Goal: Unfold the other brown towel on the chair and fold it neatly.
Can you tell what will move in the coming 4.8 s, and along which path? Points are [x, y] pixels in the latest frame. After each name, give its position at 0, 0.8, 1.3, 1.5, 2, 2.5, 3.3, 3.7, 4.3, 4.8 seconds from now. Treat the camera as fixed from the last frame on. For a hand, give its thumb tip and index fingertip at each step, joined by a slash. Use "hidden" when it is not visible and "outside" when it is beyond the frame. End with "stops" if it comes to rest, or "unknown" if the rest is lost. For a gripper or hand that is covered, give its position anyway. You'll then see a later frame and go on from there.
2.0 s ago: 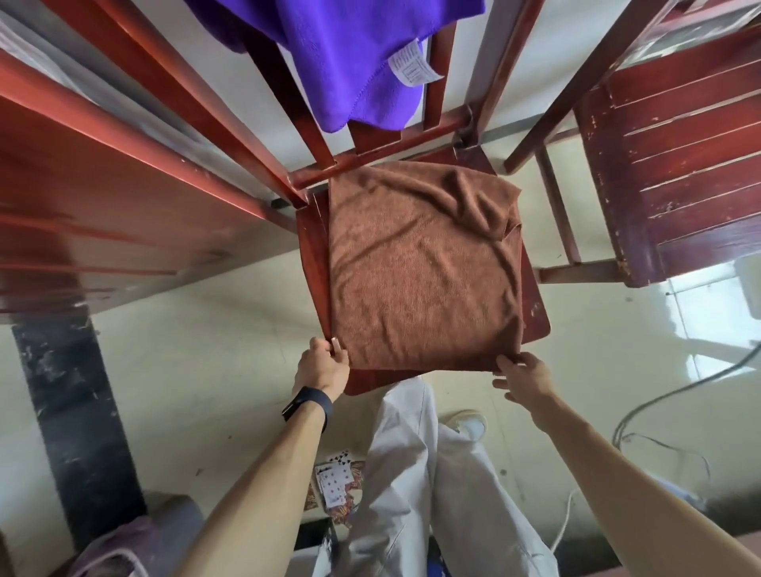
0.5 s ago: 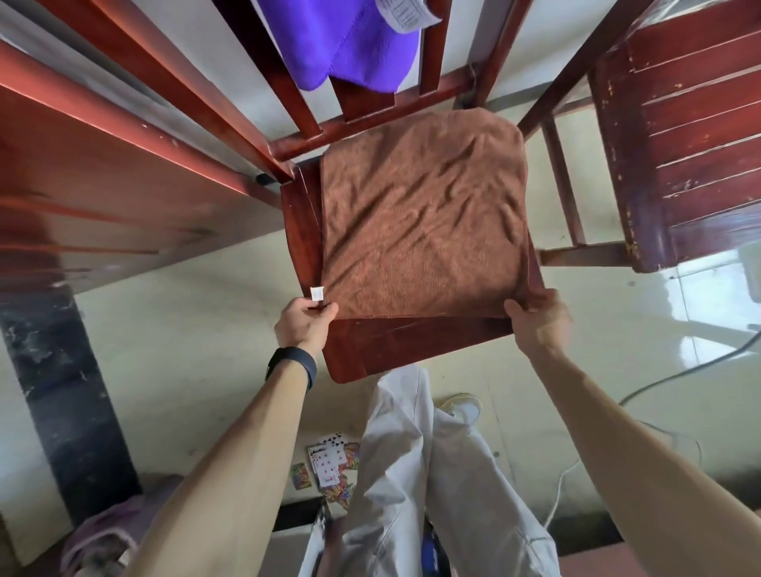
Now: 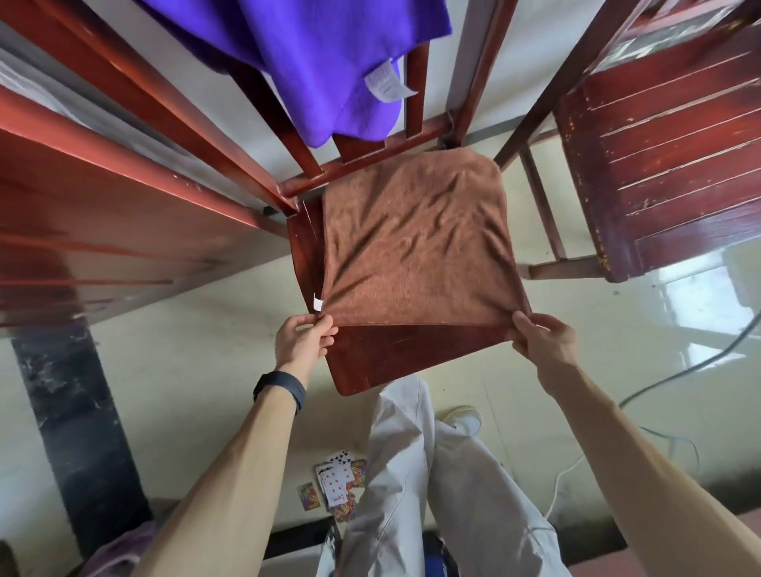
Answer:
brown towel: [420, 244] [741, 524] outside outside [702, 481] [497, 248] [415, 341] [415, 332] [408, 305] [409, 308]
left hand: [331, 317]/[322, 319] [472, 412]/[478, 374] unknown
right hand: [516, 315]/[518, 320] outside outside outside outside outside [557, 408]/[557, 397] [527, 334]/[529, 332] [500, 251]/[499, 246] [505, 267]/[503, 265]

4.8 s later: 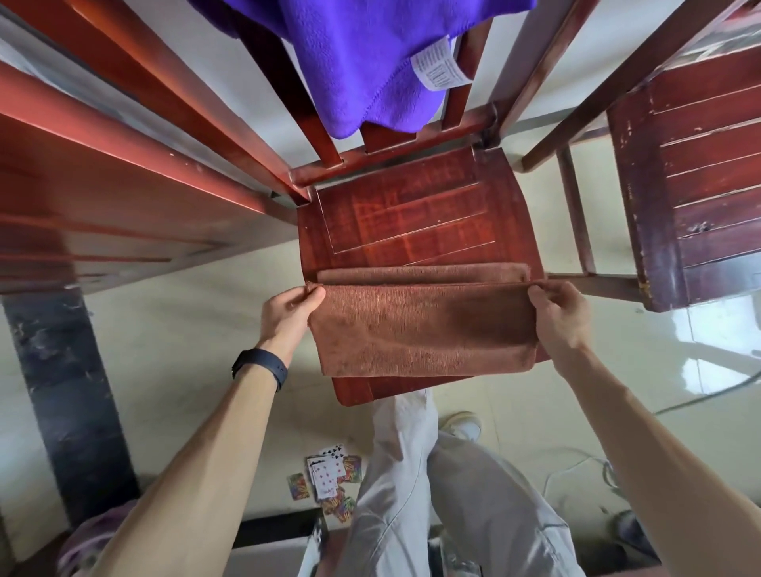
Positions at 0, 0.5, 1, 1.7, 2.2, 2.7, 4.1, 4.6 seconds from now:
brown towel: [424, 324] [424, 317] [420, 314] [474, 287] [455, 287] [455, 361] [453, 307] [453, 300]
left hand: [325, 291]/[323, 296] [330, 266]/[326, 265] [388, 320]/[364, 282] [457, 283]/[480, 251] [409, 375]/[404, 379] [398, 441]/[391, 435] [402, 255]/[391, 267] [433, 309]/[431, 273]
right hand: [534, 289]/[532, 285] [529, 269]/[529, 266] [454, 307]/[467, 269] [493, 370]/[504, 358] [502, 371]/[506, 375] [514, 448]/[523, 446] [509, 257]/[506, 271] [479, 289]/[491, 268]

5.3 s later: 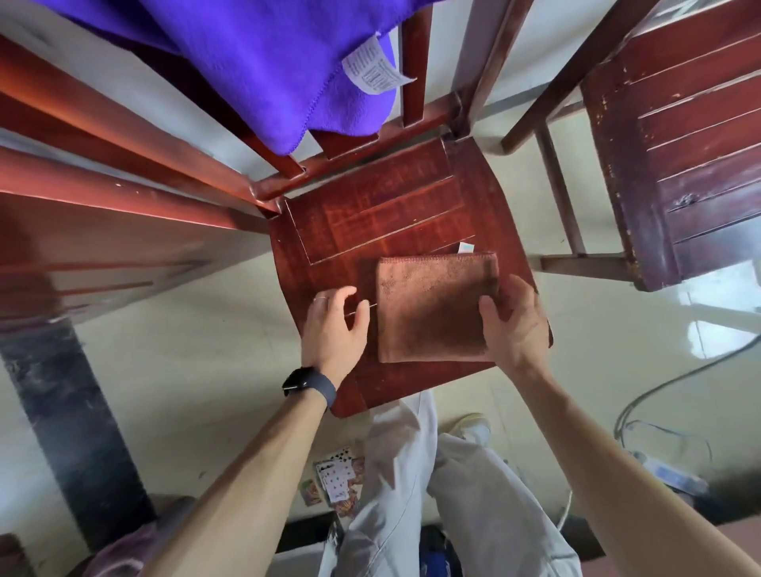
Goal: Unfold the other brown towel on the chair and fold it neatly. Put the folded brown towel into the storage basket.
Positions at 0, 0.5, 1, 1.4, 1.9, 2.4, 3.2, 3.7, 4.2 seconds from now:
brown towel: [435, 308] [437, 309] [537, 346] hidden hidden hidden hidden hidden outside
left hand: [363, 302]/[351, 288] [391, 303]/[380, 295] [467, 326]/[478, 300] unknown
right hand: [485, 299]/[509, 277] [482, 304]/[489, 296] [606, 361]/[603, 325] unknown

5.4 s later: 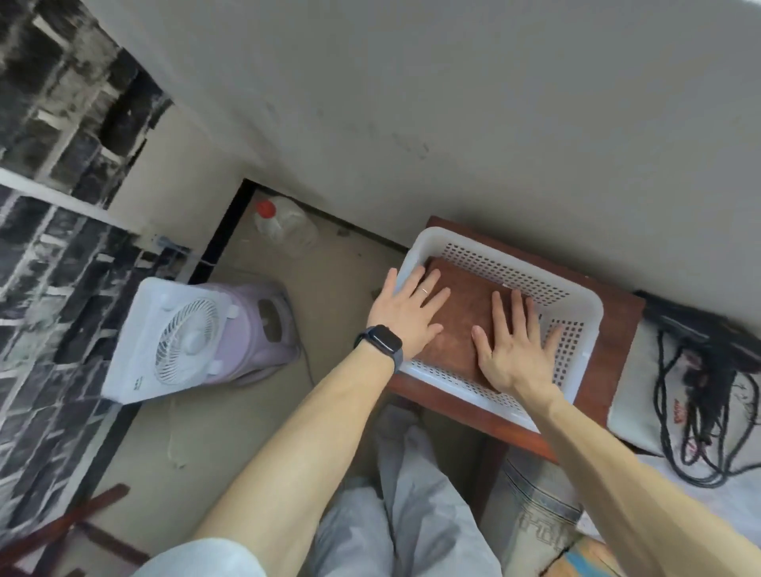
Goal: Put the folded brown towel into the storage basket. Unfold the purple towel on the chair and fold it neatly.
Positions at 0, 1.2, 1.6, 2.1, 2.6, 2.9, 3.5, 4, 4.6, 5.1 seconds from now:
left hand: [442, 321]/[448, 282] outside outside outside outside outside outside outside outside outside
right hand: [479, 325]/[500, 295] outside outside outside outside outside outside outside outside outside

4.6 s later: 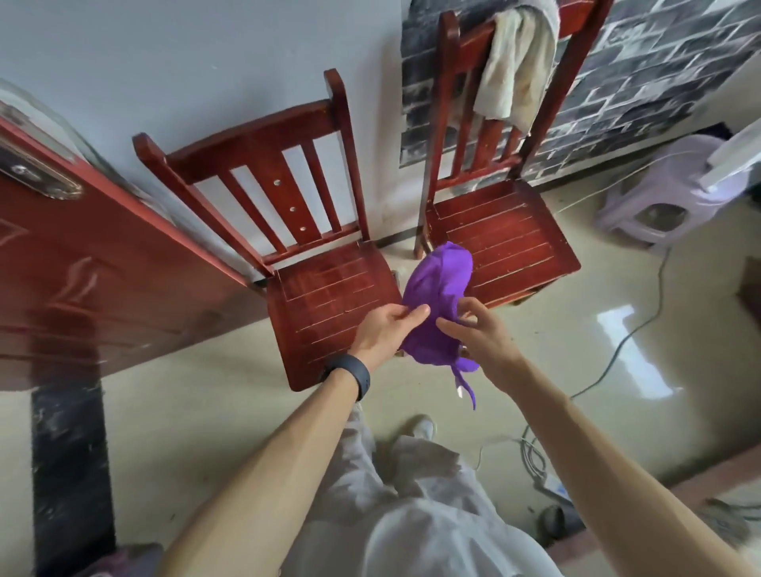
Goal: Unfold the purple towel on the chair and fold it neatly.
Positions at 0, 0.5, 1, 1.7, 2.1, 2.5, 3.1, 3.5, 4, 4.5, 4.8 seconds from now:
purple towel: [438, 307] [433, 297] [393, 312] [397, 328] [403, 312] [417, 317] [410, 265] [394, 285] [373, 360] [358, 329] [356, 314]
left hand: [427, 307]/[416, 318] [373, 290]/[372, 291] [416, 283]/[422, 281] [412, 243]/[426, 263] [384, 287]/[379, 291] [357, 261]/[351, 263] [297, 235]/[295, 243] [283, 281]/[278, 269] [264, 364]/[260, 360] [258, 280]/[255, 283] [267, 254]/[264, 245]
right hand: [438, 326]/[443, 317] [519, 285]/[522, 279] [489, 300]/[486, 312] [429, 331]/[417, 358] [481, 324]/[479, 323] [522, 303]/[515, 317] [553, 250]/[551, 240] [496, 272]/[494, 246] [464, 327]/[451, 322] [411, 258]/[405, 255] [394, 239]/[396, 226]

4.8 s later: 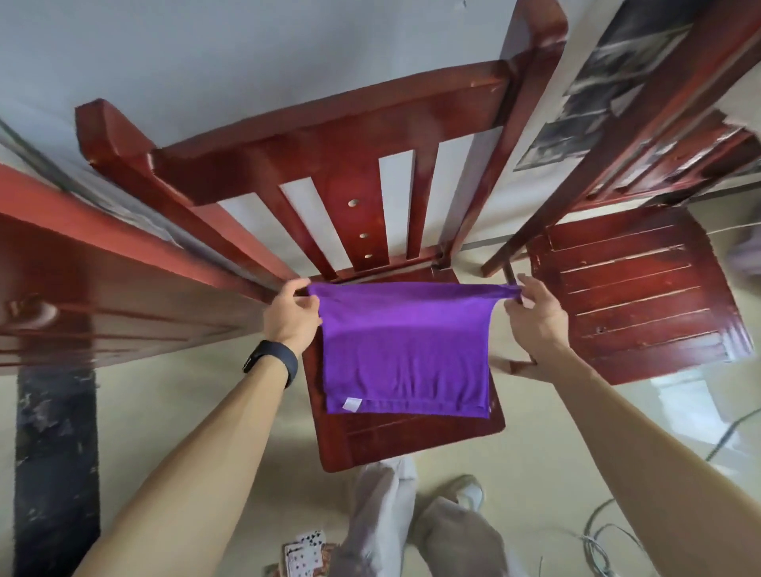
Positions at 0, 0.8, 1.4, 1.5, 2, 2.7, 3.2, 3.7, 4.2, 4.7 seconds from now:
purple towel: [407, 347] [404, 336] [405, 339] [405, 337] [407, 337] [481, 377] [590, 468] [604, 438] [554, 454] [441, 424]
left hand: [315, 296]/[311, 281] [333, 380]/[326, 383] [330, 398]/[324, 400] [332, 394]/[325, 399] [333, 396]/[325, 402] [373, 365]/[356, 363] [438, 341]/[429, 344] [435, 364]/[403, 342] [367, 359]/[361, 337] [261, 340]/[249, 329]
right hand: [513, 303]/[516, 277] [477, 393]/[484, 395] [485, 411]/[491, 412] [483, 409]/[488, 409] [481, 409]/[488, 409] [600, 422]/[591, 428] outside outside outside [670, 364]/[657, 359]

